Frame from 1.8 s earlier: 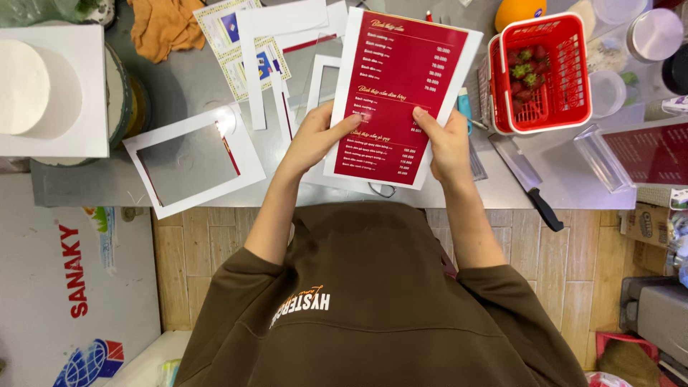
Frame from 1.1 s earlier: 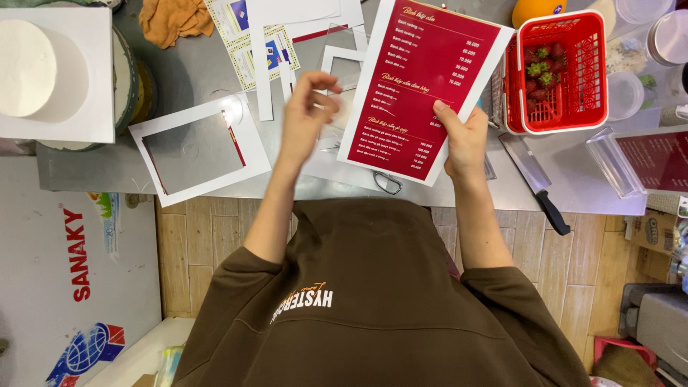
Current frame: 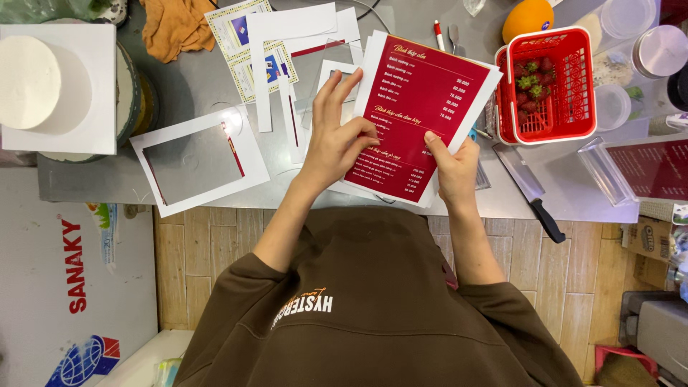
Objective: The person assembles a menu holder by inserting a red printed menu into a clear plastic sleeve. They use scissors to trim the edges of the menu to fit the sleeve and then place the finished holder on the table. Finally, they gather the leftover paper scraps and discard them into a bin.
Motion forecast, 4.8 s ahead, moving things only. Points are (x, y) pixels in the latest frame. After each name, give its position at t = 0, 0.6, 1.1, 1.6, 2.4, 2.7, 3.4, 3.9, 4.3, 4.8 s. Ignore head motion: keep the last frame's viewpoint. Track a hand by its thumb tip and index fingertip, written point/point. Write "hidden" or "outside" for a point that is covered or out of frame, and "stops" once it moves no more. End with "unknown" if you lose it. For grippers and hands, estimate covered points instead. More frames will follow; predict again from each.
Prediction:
red printed menu sheets: (417, 120) (455, 115) (419, 163) (397, 153) (399, 150) (379, 129) (367, 84) (443, 4) (445, 88) (384, 154)
clear plastic sleeve: hidden (341, 118) (341, 118) (338, 120) (337, 119) (333, 114) (339, 91) (279, 125) (279, 125) (334, 117)
white paper frame offcut: (335, 75) (335, 75) (335, 75) (335, 75) (335, 75) (361, 80) (351, 95) (366, 107) stops
left hand: (377, 138)/(367, 137) (285, 143)/(251, 97) (341, 141)/(302, 97) (334, 132)/(312, 112) (329, 112)/(314, 107) (325, 109)/(326, 110) (319, 50)/(332, 63) (234, 47)/(241, 31) (347, 106)/(356, 91) (330, 139)/(312, 119)
right hand: (430, 135)/(426, 128) (469, 128)/(477, 112) (434, 165)/(437, 158) (410, 155)/(415, 146) (416, 148)/(419, 140) (393, 127)/(393, 117) (395, 93)/(385, 80) outside (465, 89)/(473, 81) (398, 156)/(398, 148)

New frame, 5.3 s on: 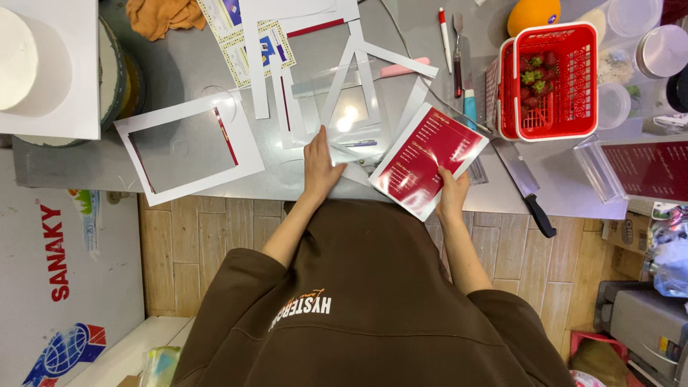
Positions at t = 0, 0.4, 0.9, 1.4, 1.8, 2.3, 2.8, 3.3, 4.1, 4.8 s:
red printed menu sheets: (428, 161) (500, 196) (436, 147) (366, 163) (368, 164) (380, 158) (397, 164) (393, 165) (368, 160) (385, 98)
clear plastic sleeve: (339, 113) (370, 101) (368, 99) (341, 91) (338, 88) (341, 84) (346, 83) (341, 90) (351, 156) (366, 104)
left hand: (345, 167)/(322, 127) (343, 152)/(321, 121) (342, 148)/(316, 119) (335, 144)/(312, 119) (334, 148)/(315, 119) (326, 125)/(322, 118) (325, 103)/(320, 90) (331, 115)/(323, 99) (332, 162)/(332, 146) (334, 100)/(334, 84)
right hand: (442, 169)/(447, 157) (489, 172)/(468, 169) (443, 132)/(403, 121) (381, 148)/(385, 119) (383, 149)/(379, 123) (397, 145)/(395, 126) (418, 156)/(418, 143) (417, 157)/(419, 144) (397, 134)/(395, 137) (421, 100)/(430, 86)

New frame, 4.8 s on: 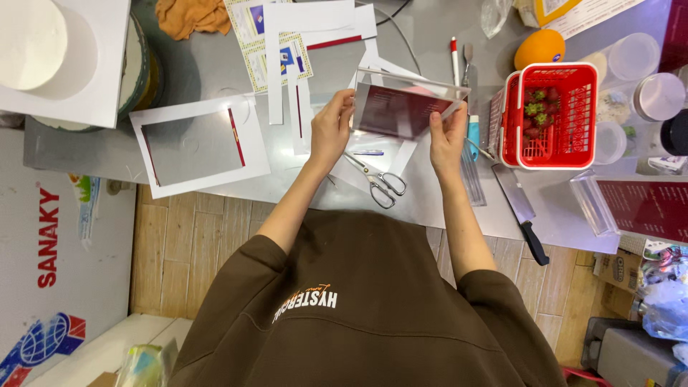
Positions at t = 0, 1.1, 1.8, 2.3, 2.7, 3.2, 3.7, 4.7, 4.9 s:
red printed menu sheets: (400, 110) (405, 128) (399, 115) (435, 103) (444, 101) (441, 105) (399, 156) (384, 208) (380, 207)
clear plastic sleeve: (402, 105) (405, 128) (399, 115) (435, 103) (444, 101) (441, 105) (399, 156) (384, 208) (380, 207)
left hand: (350, 109)/(352, 93) (391, 122)/(404, 91) (375, 130)/(359, 96) (391, 106)/(382, 58) (390, 189)/(367, 109) (382, 209)/(352, 126) (356, 134)/(328, 72) (357, 177)/(339, 126) (349, 188)/(335, 147)
right hand: (434, 115)/(443, 102) (449, 114)/(424, 109) (419, 122)/(445, 97) (470, 90)/(474, 78) (501, 92)/(498, 69) (462, 134)/(470, 110) (424, 173)/(480, 121) (409, 208)/(446, 174) (407, 215)/(433, 184)

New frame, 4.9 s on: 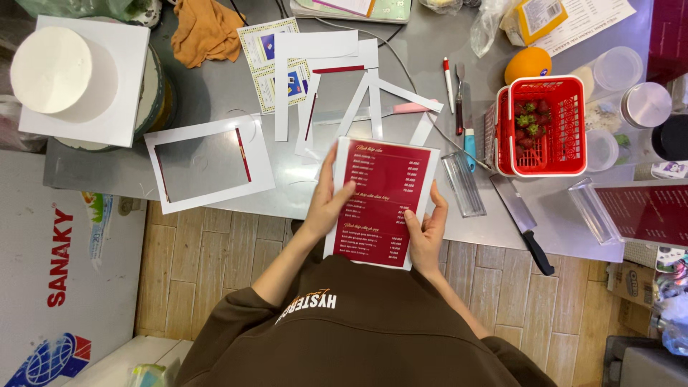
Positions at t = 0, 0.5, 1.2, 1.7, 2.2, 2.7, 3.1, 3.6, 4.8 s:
red printed menu sheets: (382, 203) (368, 116) (347, 106) (353, 108) (356, 110) (339, 102) (339, 106) stops
clear plastic sleeve: (382, 203) (368, 116) (347, 106) (353, 108) (356, 110) (339, 102) (339, 106) stops
left hand: (352, 184)/(338, 146) (332, 132)/(341, 121) (310, 125)/(317, 110) (320, 130)/(323, 115) (321, 131)/(324, 118) (313, 140)/(312, 125) (323, 155)/(319, 143) (316, 157)/(314, 143) (296, 153)/(305, 129)
right hand: (408, 211)/(432, 182) (476, 128)/(443, 104) (452, 147)/(441, 155) (467, 148)/(457, 160) (462, 149)/(453, 160) (418, 166)/(415, 167) (410, 166)/(410, 169) (445, 147)/(437, 148) (443, 144)/(434, 144)

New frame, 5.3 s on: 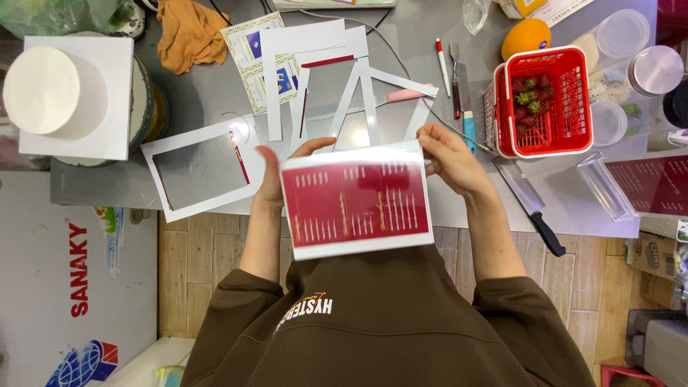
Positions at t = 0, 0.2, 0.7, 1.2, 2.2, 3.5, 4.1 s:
red printed menu sheets: (356, 200) (346, 205) (350, 206) (349, 207) (359, 205) (452, 127) (414, 112)
clear plastic sleeve: (356, 200) (346, 205) (350, 206) (349, 207) (353, 205) (441, 123) (407, 108)
left hand: (259, 155)/(329, 151) (289, 170)/(328, 164) (366, 182)/(358, 161) (368, 194)/(353, 165) (362, 194)/(349, 166) (422, 304)/(447, 301) (395, 281)/(395, 270)
right hand: (421, 138)/(417, 145) (413, 149)/(410, 155) (413, 167)/(411, 172) (408, 184)/(405, 187) (414, 179)/(415, 185) (485, 150)/(487, 141) (446, 130)/(448, 124)

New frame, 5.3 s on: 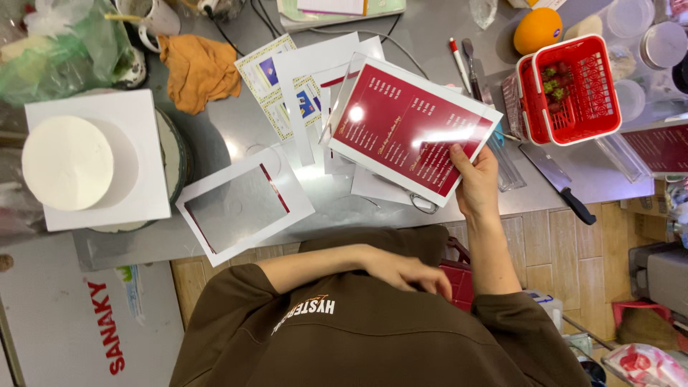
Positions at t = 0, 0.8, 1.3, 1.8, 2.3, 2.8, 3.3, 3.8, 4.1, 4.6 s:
red printed menu sheets: (414, 131) (424, 123) (376, 142) (370, 142) (357, 141) (365, 146) (358, 145) (283, 129) (283, 121) (271, 117)
clear plastic sleeve: (406, 127) (415, 119) (369, 139) (362, 141) (349, 142) (357, 147) (349, 147) (274, 134) (274, 127) (263, 124)
metal scissors: (421, 201) (421, 201) hidden hidden hidden hidden hidden (413, 188) (407, 196) (404, 215)
left hand: (425, 306)/(446, 300) (424, 286)/(423, 278) (354, 176)/(362, 161) (344, 175)/(345, 158) (335, 172)/(333, 155) (385, 221)/(391, 195) (368, 195)/(366, 170) (334, 184)/(328, 163) (332, 181)/(324, 163) (329, 169)/(319, 147)
right hand: (456, 147)/(454, 137) (472, 149)/(467, 139) (451, 149)/(428, 150) (448, 148)/(424, 161) (437, 147)/(458, 117) (442, 152)/(463, 120) (440, 152)/(465, 121) (424, 205)/(427, 173) (413, 207)/(406, 173) (401, 243)/(381, 197)

